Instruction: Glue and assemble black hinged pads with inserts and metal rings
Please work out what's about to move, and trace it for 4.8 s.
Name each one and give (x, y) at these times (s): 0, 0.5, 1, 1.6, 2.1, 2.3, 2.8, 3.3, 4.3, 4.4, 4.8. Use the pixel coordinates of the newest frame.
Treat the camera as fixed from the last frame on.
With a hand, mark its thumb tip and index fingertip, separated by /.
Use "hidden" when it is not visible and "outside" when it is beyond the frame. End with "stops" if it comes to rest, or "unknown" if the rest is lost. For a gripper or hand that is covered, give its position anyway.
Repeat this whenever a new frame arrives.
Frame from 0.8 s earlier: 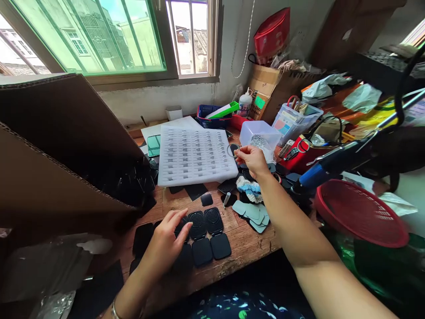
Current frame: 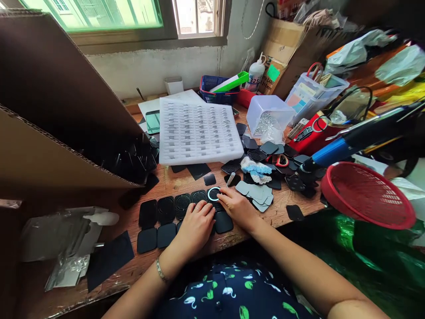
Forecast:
left hand: (213, 219)/(216, 211) (214, 216)/(216, 206) (208, 218)/(210, 207) (200, 223)/(203, 214) (199, 219)/(200, 209) (197, 218)/(199, 208) unknown
right hand: (220, 199)/(215, 198) (227, 206)/(215, 202) (231, 143)/(230, 144) (202, 203)/(200, 204) (202, 202)/(201, 202) (203, 205)/(199, 202) (235, 140)/(231, 141) (233, 147)/(230, 147) (188, 204)/(186, 206) (187, 206)/(185, 207) (185, 209)/(182, 207)

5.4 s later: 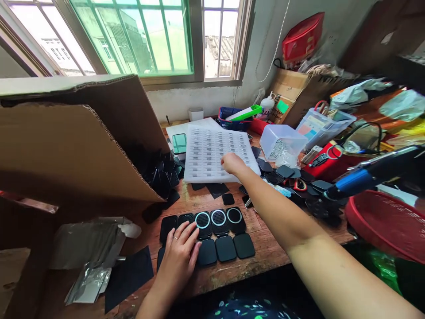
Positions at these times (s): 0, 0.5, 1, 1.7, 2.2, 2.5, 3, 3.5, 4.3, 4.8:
silver metal ring: hidden (191, 210) (184, 222) stops
silver metal ring: hidden hidden hidden hidden hidden (177, 197) (167, 226) stops
left hand: (194, 243)/(199, 231) (178, 249)/(182, 238) (181, 250)/(185, 241) (173, 246)/(177, 234) (163, 244)/(167, 235) (163, 242)/(167, 234) (162, 242)/(167, 231) (187, 235)/(192, 229) (224, 254)/(229, 252) (222, 250)/(225, 246)
right hand: (223, 165)/(221, 166) (198, 208)/(194, 210) (190, 228)/(186, 229) (209, 166)/(204, 167) (209, 163)/(208, 163) (186, 197)/(183, 199) (175, 229)/(172, 230) (200, 248)/(196, 250) (249, 241)/(244, 237) (214, 222)/(207, 225)

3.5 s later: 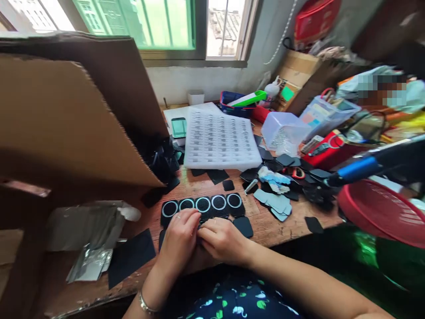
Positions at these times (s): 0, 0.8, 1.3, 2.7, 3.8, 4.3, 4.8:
left hand: (190, 218)/(195, 213) (226, 236)/(232, 233) (224, 232)/(228, 229) (228, 243)/(231, 256) (237, 241)/(239, 232) (236, 240)/(240, 232) (220, 247)/(226, 238)
right hand: (204, 229)/(200, 231) (250, 224)/(246, 221) (218, 206)/(211, 208) (258, 219)/(252, 217) (243, 234)/(242, 218) (243, 234)/(240, 221) (335, 231)/(314, 211)

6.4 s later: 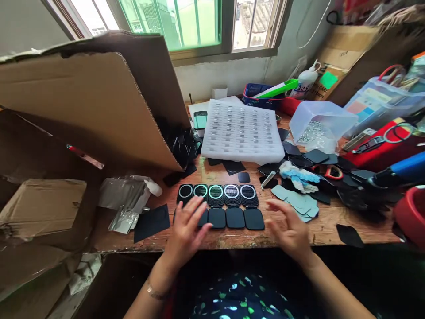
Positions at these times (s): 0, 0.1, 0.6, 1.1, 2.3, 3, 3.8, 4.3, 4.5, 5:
black adhesive insert with embossed circle: hidden hidden hidden hidden (229, 180) (222, 185) (266, 198) (230, 228) (216, 228) (209, 239)
black adhesive insert with embossed circle: hidden hidden hidden hidden (223, 172) (220, 207) (258, 234) (248, 197) (245, 186) (226, 204)
two-panel adhesive backing sheet: (234, 167) (234, 167) (234, 167) (234, 166) (226, 176) (221, 197) (258, 220) (240, 192) (234, 183) (215, 195)
left hand: (206, 222)/(206, 206) (191, 215)/(190, 200) (217, 170)/(218, 170) (226, 166)/(227, 164) (215, 175)/(219, 176) (223, 193)/(217, 196) (252, 220)/(242, 225) unknown
right hand: (275, 217)/(276, 201) (342, 203)/(336, 187) (294, 208)/(289, 208) (291, 212)/(286, 209) (248, 182)/(237, 191) (270, 166)/(290, 130) (285, 190)/(274, 195) (248, 235)/(244, 209) (267, 194)/(257, 184) (235, 201)/(229, 197)

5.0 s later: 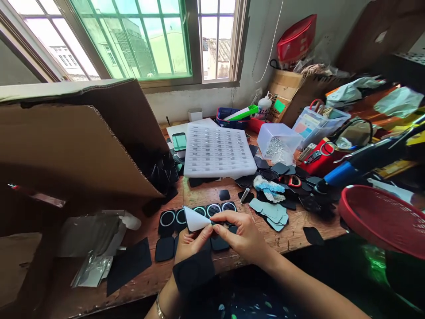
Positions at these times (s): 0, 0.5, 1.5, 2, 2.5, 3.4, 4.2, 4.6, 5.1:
black adhesive insert with embossed circle: (194, 271) (218, 273) (222, 267) (240, 275) (226, 271) (156, 213) (211, 275) hidden hidden
black adhesive insert with embossed circle: (207, 229) (240, 235) (244, 233) (265, 245) (255, 244) (253, 211) (266, 207) (230, 210) (229, 210)
two-panel adhesive backing sheet: (197, 221) (229, 226) (229, 225) (254, 233) (242, 232) (191, 187) stops
left hand: (213, 226)/(213, 225) (246, 236)/(245, 239) (248, 236)/(245, 234) (270, 249)/(266, 253) (256, 248)/(255, 250) (177, 193)/(181, 188) (239, 247)/(236, 222) (237, 254)/(240, 235) (235, 258)/(240, 235)
right hand: (215, 225)/(209, 221) (246, 237)/(237, 233) (252, 235)/(244, 228) (273, 247)/(262, 243) (260, 246)/(251, 244) (270, 217)/(262, 208) (257, 208)/(254, 207) (232, 206)/(230, 204) (231, 205)/(229, 203)

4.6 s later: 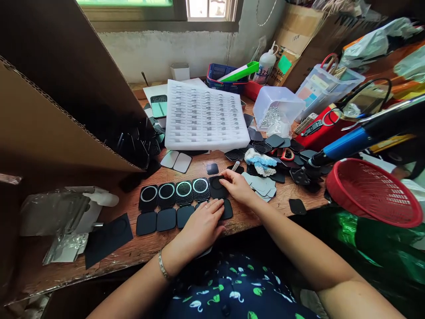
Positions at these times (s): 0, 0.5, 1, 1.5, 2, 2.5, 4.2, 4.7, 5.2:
black adhesive insert with embossed circle: hidden hidden hidden hidden hidden hidden (179, 211) (204, 205) (201, 186)
black adhesive insert with embossed circle: (217, 185) (217, 185) (217, 185) (216, 185) (215, 184) (214, 184) (199, 184) stops
left hand: (222, 227)/(227, 209) (220, 230)/(226, 209) (220, 232)/(227, 210) (221, 232)/(226, 209) (219, 231)/(224, 210) (219, 232)/(224, 209) (189, 174)/(193, 170) (198, 197)/(202, 190) (211, 223)/(212, 208)
right hand: (219, 181)/(218, 179) (219, 180)/(217, 178) (219, 180)/(217, 179) (218, 182)/(217, 180) (217, 179)/(217, 180) (216, 179)/(216, 180) (207, 207)/(189, 188) (218, 196)/(212, 197) (201, 179)/(202, 179)

